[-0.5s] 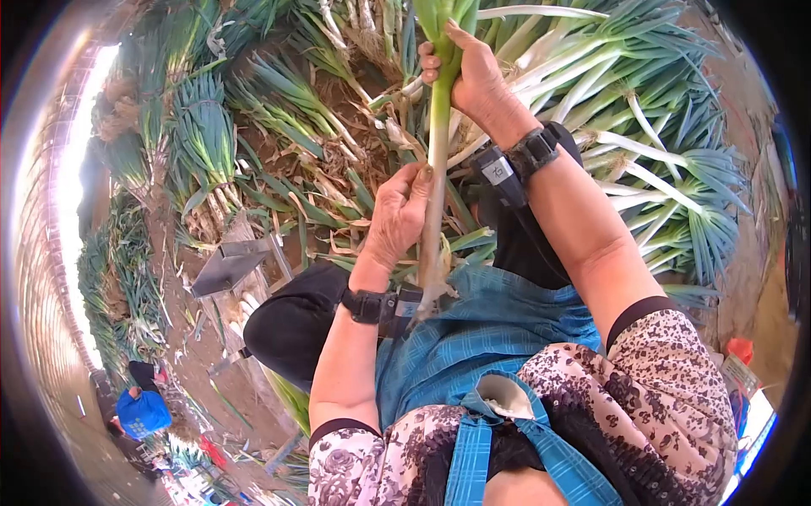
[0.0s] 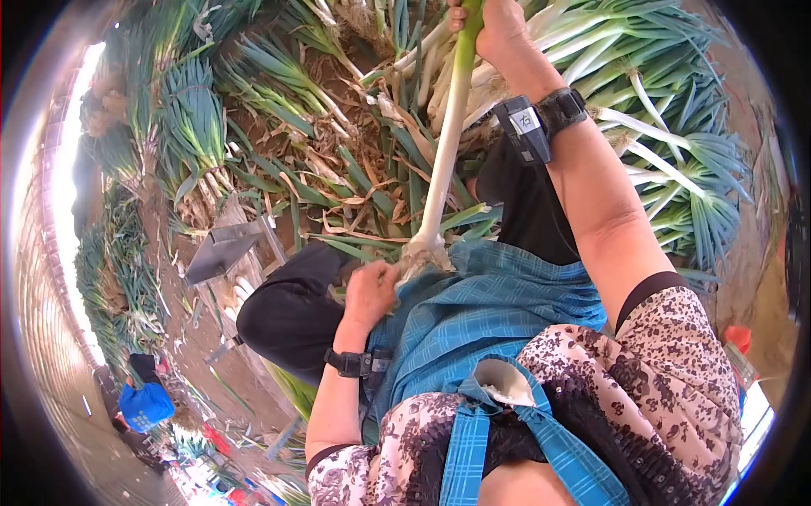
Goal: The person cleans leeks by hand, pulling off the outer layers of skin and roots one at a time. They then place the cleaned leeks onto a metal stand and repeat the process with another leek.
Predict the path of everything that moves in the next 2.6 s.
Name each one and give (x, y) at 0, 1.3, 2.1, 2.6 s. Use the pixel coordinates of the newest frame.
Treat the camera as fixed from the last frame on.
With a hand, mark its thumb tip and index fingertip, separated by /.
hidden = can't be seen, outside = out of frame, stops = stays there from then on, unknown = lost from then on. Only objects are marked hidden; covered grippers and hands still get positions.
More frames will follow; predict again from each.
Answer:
leek with long white stalk: (460, 82) (719, 163) hidden hidden
unpeeled leek with green leaves: (310, 87) hidden (293, 85) (293, 115)
left hand: (394, 271)/(390, 271) (411, 231)/(392, 212) (335, 172)/(342, 173) (303, 151)/(310, 152)
right hand: outside (712, 172)/(716, 152) (343, 134)/(350, 133) (345, 183)/(359, 180)

